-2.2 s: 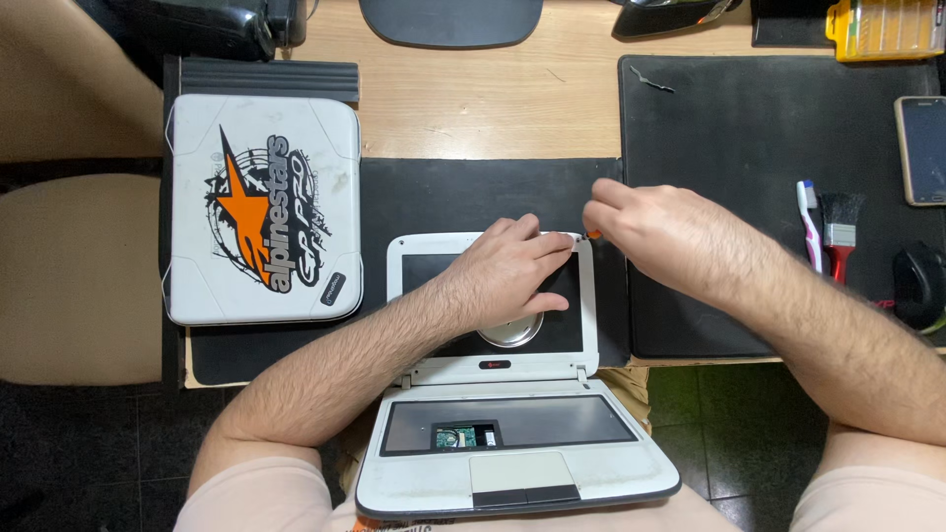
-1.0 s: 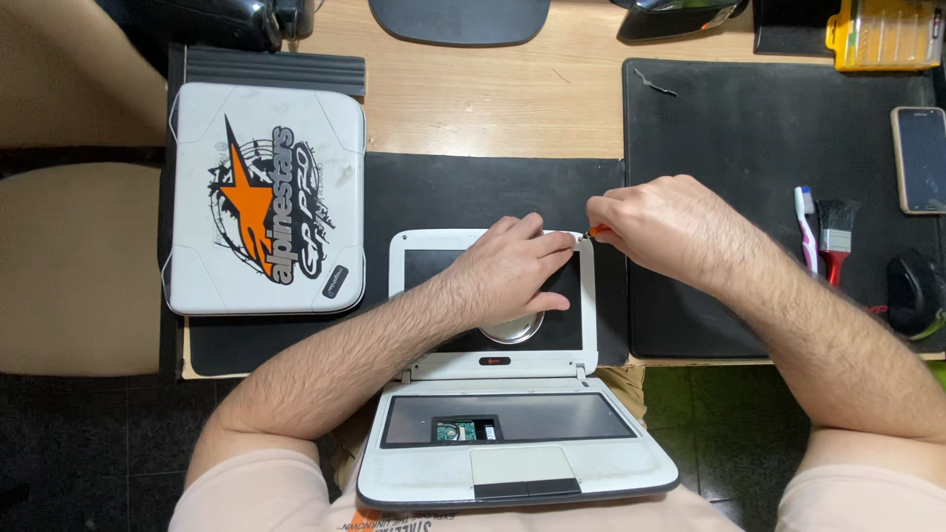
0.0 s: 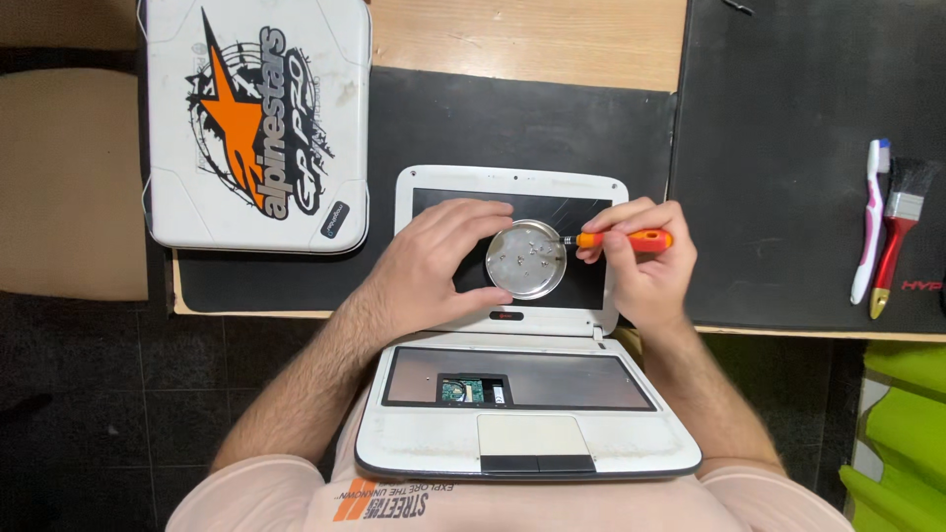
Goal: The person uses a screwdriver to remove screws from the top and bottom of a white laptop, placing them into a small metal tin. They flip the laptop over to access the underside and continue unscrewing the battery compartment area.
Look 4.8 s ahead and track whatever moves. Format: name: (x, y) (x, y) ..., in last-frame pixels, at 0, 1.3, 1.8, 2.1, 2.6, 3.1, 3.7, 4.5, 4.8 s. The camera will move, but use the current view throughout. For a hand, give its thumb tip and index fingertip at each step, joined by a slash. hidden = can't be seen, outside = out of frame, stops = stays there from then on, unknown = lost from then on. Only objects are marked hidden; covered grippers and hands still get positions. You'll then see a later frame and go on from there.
white laptop with dark underside: (520, 330) (538, 330) stops
orange and red screwdriver: (613, 241) (606, 191) (485, 111) (474, 111) (472, 115) (475, 112) (476, 117) hidden hidden
small round metal tin: (526, 259) (551, 261) stops
left hand: (520, 299)/(515, 221) (491, 222)/(477, 180) (446, 229)/(439, 194) (441, 207)/(440, 192) (446, 206)/(440, 196) (450, 205)/(446, 186) (447, 213)/(445, 200) (457, 217)/(446, 192) (456, 216)/(445, 191)
right hand: (609, 229)/(621, 232) (603, 176)/(624, 171) (467, 115)/(477, 65) (455, 120)/(467, 77) (452, 123)/(466, 84) (454, 122)/(468, 86) (456, 123)/(471, 85) (444, 162)/(455, 157) (447, 164)/(458, 154)

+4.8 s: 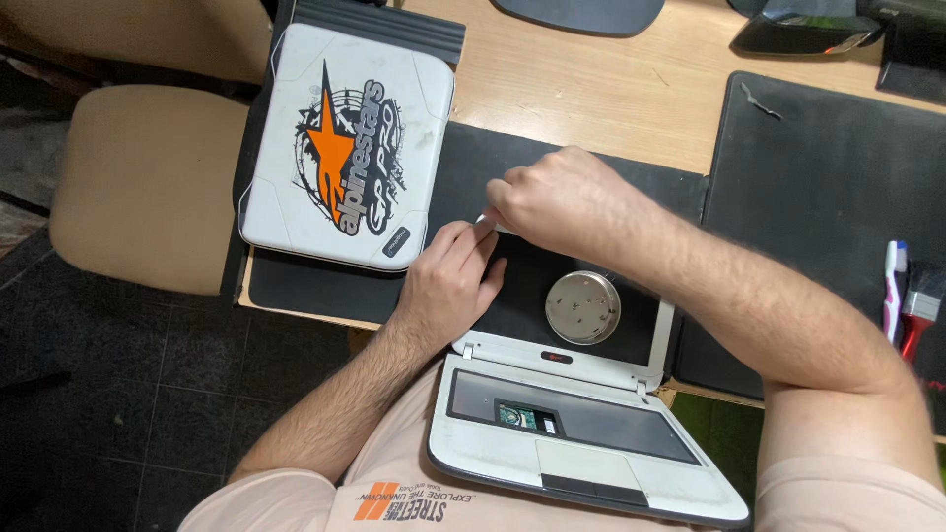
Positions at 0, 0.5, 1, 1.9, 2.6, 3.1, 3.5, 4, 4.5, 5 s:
right hand: (503, 210)/(513, 203) (504, 195)/(502, 192) (495, 199)/(499, 187) (507, 211)/(504, 195) (508, 211)/(507, 200) (507, 209)/(500, 197) (501, 204)/(506, 199) (506, 195)/(499, 193) (509, 207)/(512, 200) (509, 203)/(501, 194)

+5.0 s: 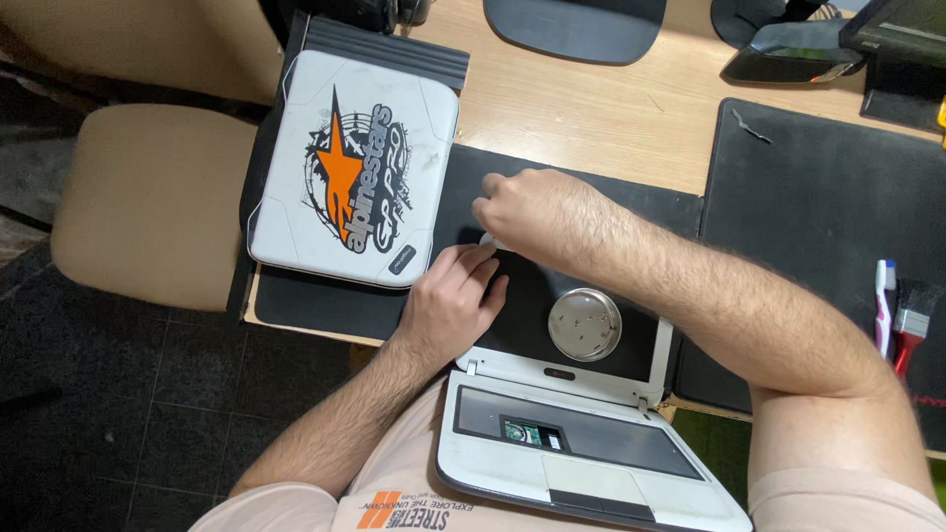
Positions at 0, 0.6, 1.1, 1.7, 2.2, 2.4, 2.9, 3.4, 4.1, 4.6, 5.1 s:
orange and red screwdriver: hidden hidden (620, 247) (648, 331) (641, 332) (645, 330) (671, 326) (664, 315) (513, 319) (511, 331) (513, 333)
small round metal tin: (585, 324) (585, 324) (585, 324) (587, 322) (588, 322) (588, 321) (585, 287) (580, 205) stops
left hand: (505, 274)/(497, 262) (509, 273)/(497, 264) (505, 273)/(500, 262) (574, 342)/(564, 303) (587, 359)/(575, 313) (587, 361)/(567, 319) (584, 325)/(552, 295) (581, 240)/(552, 221) (460, 342)/(461, 342) (454, 359)/(471, 366) (452, 357)/(473, 364)
right hand: (510, 222)/(503, 213) (512, 223)/(502, 219) (595, 257)/(608, 248) (632, 316)/(644, 326) (628, 320)/(638, 329) (632, 318)/(642, 327) (668, 310)/(676, 319) (662, 301)/(672, 308) (491, 331)/(505, 313) (491, 342)/(503, 326) (494, 345)/(504, 330)

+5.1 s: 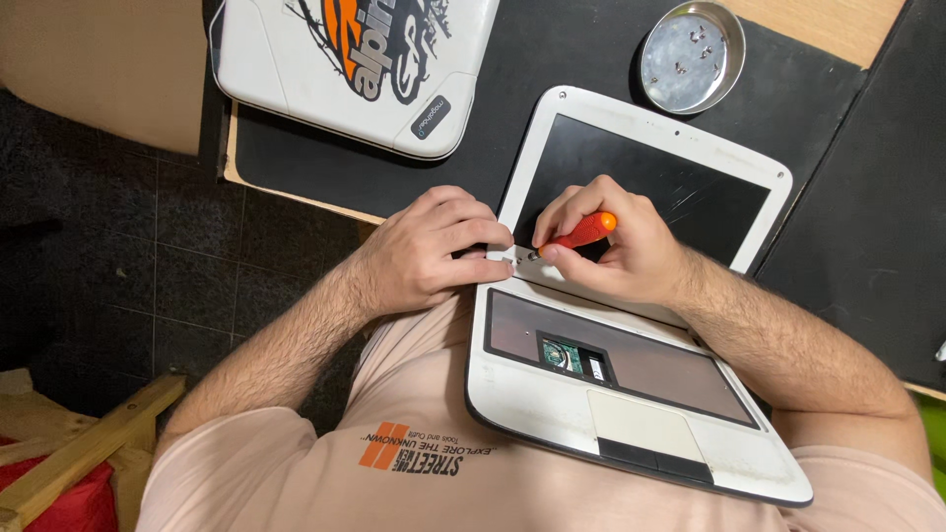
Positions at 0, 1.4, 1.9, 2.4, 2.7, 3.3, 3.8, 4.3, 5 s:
orange and red screwdriver: (571, 238) (570, 243) (573, 243) (557, 253) (547, 259) (528, 270) hidden hidden hidden
left hand: (489, 259)/(511, 268) (495, 267)/(513, 265) (496, 258)/(514, 266) (497, 258)/(514, 265) (489, 259)/(508, 265) (489, 260)/(502, 262) (500, 278)/(536, 273) (548, 292)/(549, 281) (541, 277)/(529, 272)
right hand: (542, 250)/(561, 234) (540, 253)/(556, 244) (541, 253)/(558, 244) (538, 270)/(546, 272) (526, 285)/(557, 280) (516, 292)/(589, 295) (524, 288)/(576, 290) (549, 299)/(565, 274) (546, 284)/(540, 275)

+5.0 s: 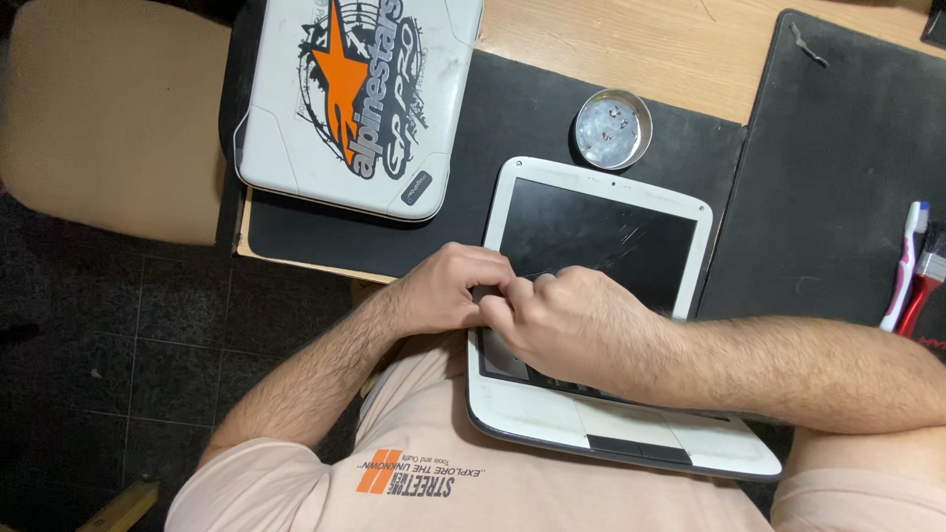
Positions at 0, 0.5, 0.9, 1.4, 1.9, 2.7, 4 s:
white laptop with dark underside: (594, 324) (595, 324) (594, 325) (595, 325) (594, 325) (603, 325) (630, 381)
orange and red screwdriver: hidden hidden hidden hidden hidden (542, 286) (783, 208)
left hand: (520, 310)/(509, 307) (511, 312)/(507, 311) (514, 318)/(505, 314) (513, 310)/(507, 311) (505, 315)/(517, 302) (496, 271)/(511, 246) (448, 406)/(543, 273)
right hand: (524, 313)/(519, 306) (512, 316)/(507, 307) (511, 319)/(508, 311) (518, 322)/(511, 308) (511, 324)/(502, 313) (574, 297)/(568, 295) (750, 461)/(756, 386)

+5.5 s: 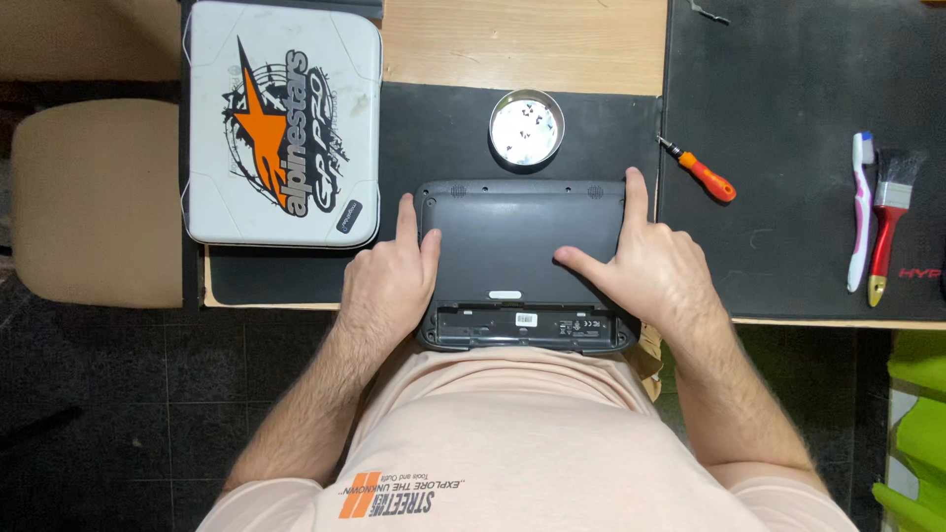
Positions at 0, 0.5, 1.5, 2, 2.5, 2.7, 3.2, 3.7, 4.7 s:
white laptop with dark underside: (525, 265) (524, 229) (530, 220) stops
orange and red screwdriver: (698, 168) (698, 168) (698, 168) (698, 168) (698, 168) (698, 168) (692, 167) (649, 273) (742, 272)
small round metal tin: (526, 129) (526, 129) (548, 105) (599, 94) (536, 206) (535, 209) (538, 212) (602, 226) (691, 237)
left hand: (436, 237)/(410, 201) (438, 197)/(408, 159) (505, 316)/(492, 236) (506, 321)/(493, 236) (516, 266)/(493, 204) (532, 258)/(510, 208) (538, 251)/(510, 215) (599, 261)/(573, 223) (546, 266)/(542, 223)
right hand: (558, 243)/(630, 172) (556, 210)/(633, 143) (585, 130)/(581, 123) (629, 128)/(626, 124) (567, 225)/(563, 231) (599, 219)/(599, 203) (693, 172)/(697, 163) (622, 261)/(617, 254) (736, 268)/(744, 262)

